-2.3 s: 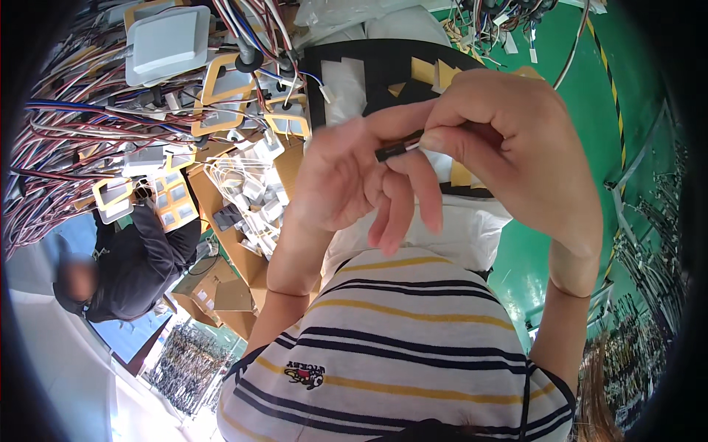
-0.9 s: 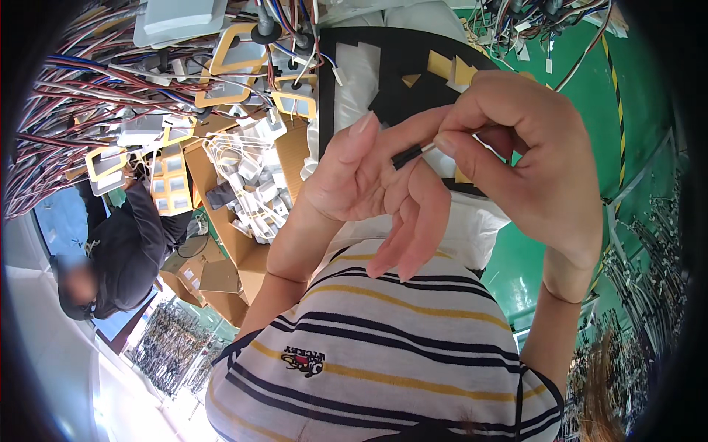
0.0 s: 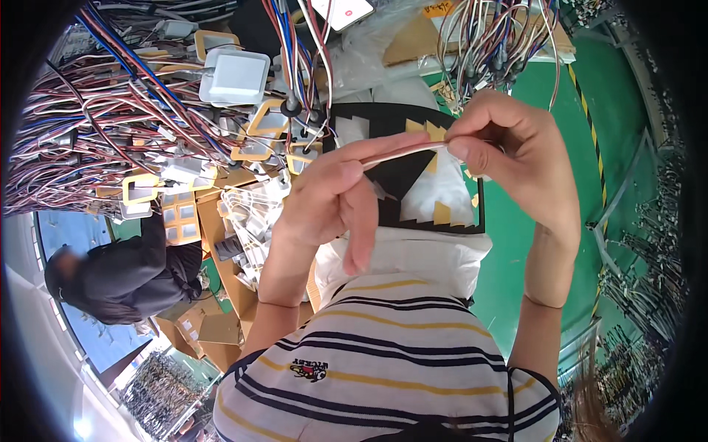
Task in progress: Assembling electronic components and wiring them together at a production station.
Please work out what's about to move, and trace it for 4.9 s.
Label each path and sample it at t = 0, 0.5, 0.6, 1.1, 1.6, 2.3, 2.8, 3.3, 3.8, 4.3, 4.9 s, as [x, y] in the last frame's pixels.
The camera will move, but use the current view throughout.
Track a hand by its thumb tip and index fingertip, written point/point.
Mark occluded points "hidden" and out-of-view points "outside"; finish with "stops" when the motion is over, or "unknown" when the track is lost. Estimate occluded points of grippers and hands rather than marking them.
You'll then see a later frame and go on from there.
wire harness with red and white leads: [407, 150] [406, 165] [405, 169] [415, 184] [442, 113] [411, 110] [418, 111] [430, 113] [455, 137] [445, 128] [441, 149]
white housing with yellow rim: hidden [473, 187] [466, 189] [496, 142] [512, 112] [461, 103] [464, 100] [470, 103] [483, 109] [477, 105] [463, 123]
left hand: [355, 166]/[415, 145] [347, 180]/[415, 154] [344, 180]/[413, 157] [359, 218]/[421, 169] [437, 121]/[434, 116] [402, 122]/[407, 124] [407, 122]/[412, 124] [421, 123]/[426, 127] [441, 149]/[440, 148] [432, 140]/[433, 142] [430, 162]/[431, 162]
right hand: [456, 150]/[458, 145] [454, 156]/[448, 145] [453, 155]/[451, 149] [445, 171]/[447, 170] [450, 117]/[454, 110] [434, 157]/[435, 152] [437, 153]/[433, 145] [444, 170]/[435, 164] [449, 178]/[442, 175] [440, 174]/[437, 162] [476, 173]/[500, 157]

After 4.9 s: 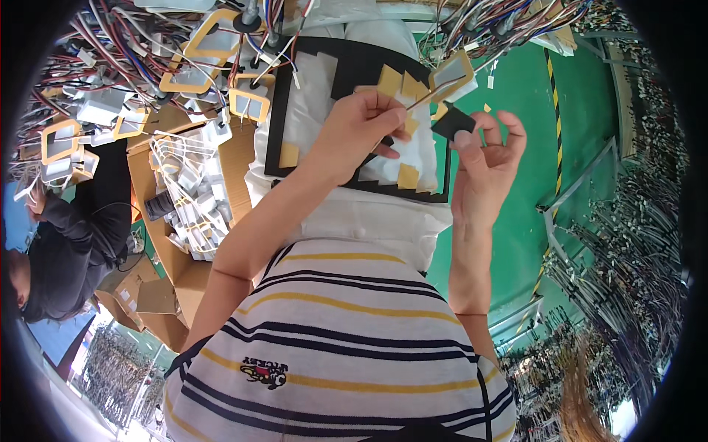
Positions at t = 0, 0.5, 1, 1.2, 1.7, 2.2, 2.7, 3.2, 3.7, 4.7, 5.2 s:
wire harness with red and white leads: [420, 101] [412, 121] [408, 121] [392, 112] [551, 64] [516, 67] [478, 87] [425, 63] [555, 86] [463, 244] [472, 250]
white housing with yellow rim: [452, 77] [443, 79] [440, 72] [427, 64] [443, 81] [457, 97] [412, 150] [377, 133] [334, 192] [360, 278] [357, 279]
black foam square: [454, 124] [429, 114] [422, 108] [410, 103] [402, 87] hidden hidden hidden hidden hidden hidden
left hand: [406, 112]/[405, 113] [408, 123]/[407, 126] [405, 120]/[403, 122] [387, 111]/[387, 116] [384, 83]/[378, 87] [376, 120]/[370, 115] [394, 127]/[418, 127] [388, 148]/[401, 140] [334, 207]/[362, 191] [364, 293]/[379, 262] [362, 293]/[380, 267]
right hand: [463, 133]/[492, 121] [435, 130]/[447, 116] [426, 116]/[452, 96] [425, 136]/[469, 86] [410, 114]/[399, 59] [396, 132]/[392, 100] [365, 218]/[361, 206] [323, 188]/[314, 169] [506, 139]/[471, 131] [381, 259]/[383, 253] [397, 254]/[397, 254]

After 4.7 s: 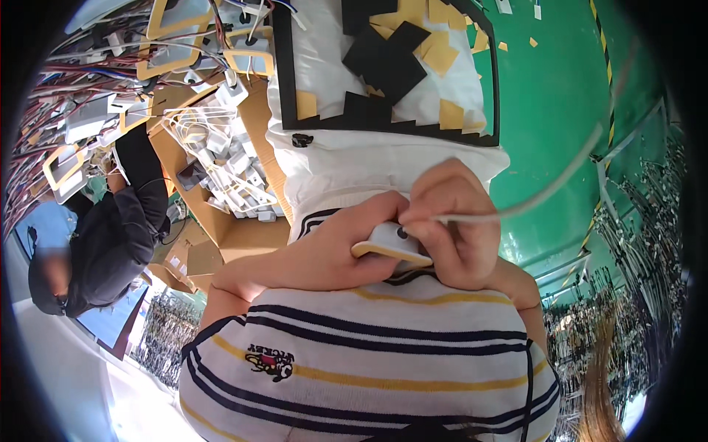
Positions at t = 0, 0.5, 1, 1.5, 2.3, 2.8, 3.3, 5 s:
wire harness with red and white leads: [509, 212] [520, 222] [506, 113] [463, 25] [393, 104] [387, 112] [381, 112] [75, 408]
white housing with yellow rim: [392, 243] [389, 243] [387, 181] [405, 134] [367, 74] [374, 73] [370, 85] hidden
left hand: [395, 260]/[413, 225] [394, 260]/[415, 230] [398, 195]/[409, 153] [409, 179]/[407, 85] [356, 56]/[356, 29] [362, 46]/[367, 21] [365, 55]/[374, 29] unknown
right hand: [411, 227]/[413, 219] [430, 221]/[430, 221] [418, 138]/[412, 123] [409, 138]/[414, 128] [408, 134]/[406, 111] [407, 146]/[403, 132] [402, 154]/[395, 132] unknown

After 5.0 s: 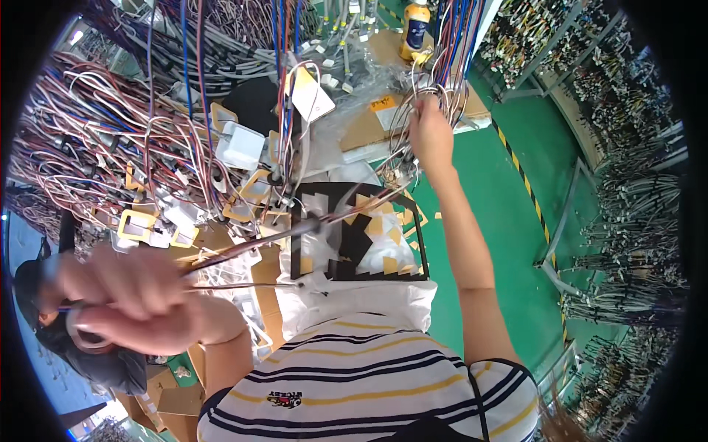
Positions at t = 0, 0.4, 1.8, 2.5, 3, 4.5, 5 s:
wire harness with red and white leads: [304, 227] [144, 262] hidden hidden hidden hidden hidden
wire harness with red and white leads: [426, 94] [450, 192] [378, 237] [358, 232] [367, 223] [379, 213] [405, 207]
white housing with yellow rim: hidden hidden hidden hidden hidden [322, 274] [329, 260]
left hand: [90, 307]/[111, 292] [68, 220]/[47, 230] [310, 294]/[318, 290] [250, 345]/[260, 344] [272, 354]/[258, 350] [319, 279]/[333, 265] [320, 255]/[336, 250]
right hand: [417, 117]/[425, 110] [475, 141]/[468, 143] [441, 181]/[425, 177] [340, 267]/[337, 269] [345, 270]/[336, 265] [363, 263]/[359, 259] [368, 260]/[355, 251]

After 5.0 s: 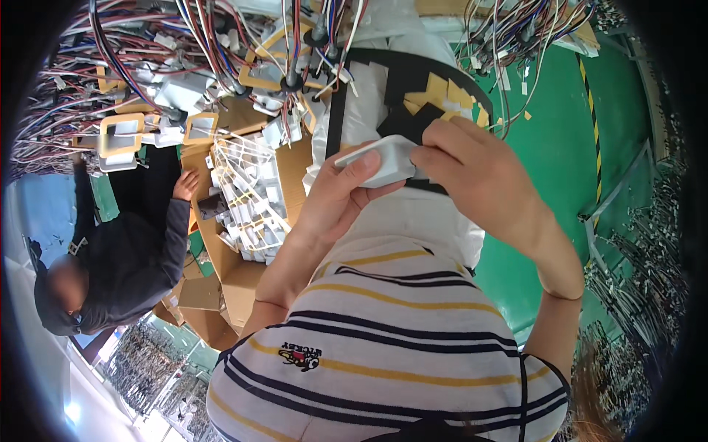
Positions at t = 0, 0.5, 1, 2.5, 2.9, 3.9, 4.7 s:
wire harness with red and white leads: [507, 116] [500, 121] [495, 122] [458, 124] [462, 135] [447, 148] [447, 142]
white housing with yellow rim: [382, 161] [390, 159] [417, 180] hidden [488, 108] [488, 102] [495, 104]
left hand: [372, 154]/[392, 147] [386, 176]/[401, 146] [407, 188]/[414, 180] [436, 114]/[448, 114] [436, 128]/[450, 122] [396, 91]/[483, 125] [404, 101]/[479, 124]
right hand: [439, 173]/[424, 159] [442, 154]/[433, 145] [436, 180]/[445, 168] [473, 137]/[475, 127] [478, 137]/[481, 137] [464, 150]/[468, 150] [464, 141]/[467, 144]

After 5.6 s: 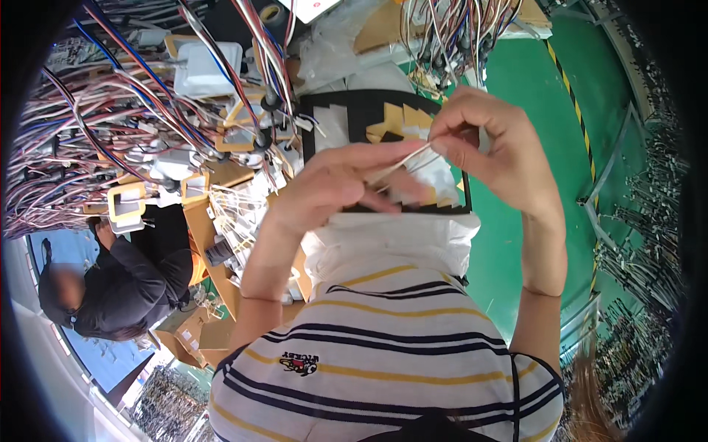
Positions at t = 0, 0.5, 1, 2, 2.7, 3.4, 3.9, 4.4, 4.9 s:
wire harness with red and white leads: [407, 159] [391, 102] [389, 108] [423, 119] [411, 120] [416, 124] [429, 133] [415, 150] [411, 157]
white housing with yellow rim: hidden hidden [415, 77] [421, 75] [421, 82] [428, 87] [439, 87] [429, 103] [417, 106]
left hand: [362, 174]/[415, 146] [384, 102]/[384, 102] [371, 122]/[378, 127] [407, 125]/[412, 126] [395, 132]/[400, 132] [398, 132]/[402, 134] [416, 139]/[415, 141] [408, 154]/[405, 156] [405, 158]/[402, 161]
right hand: [442, 146]/[442, 139] [410, 106]/[408, 100] [405, 138]/[400, 131] [419, 157]/[418, 156] [424, 167]/[416, 160] [427, 167]/[417, 157] [426, 171]/[419, 164] [437, 154]/[453, 143] [427, 155]/[446, 141]

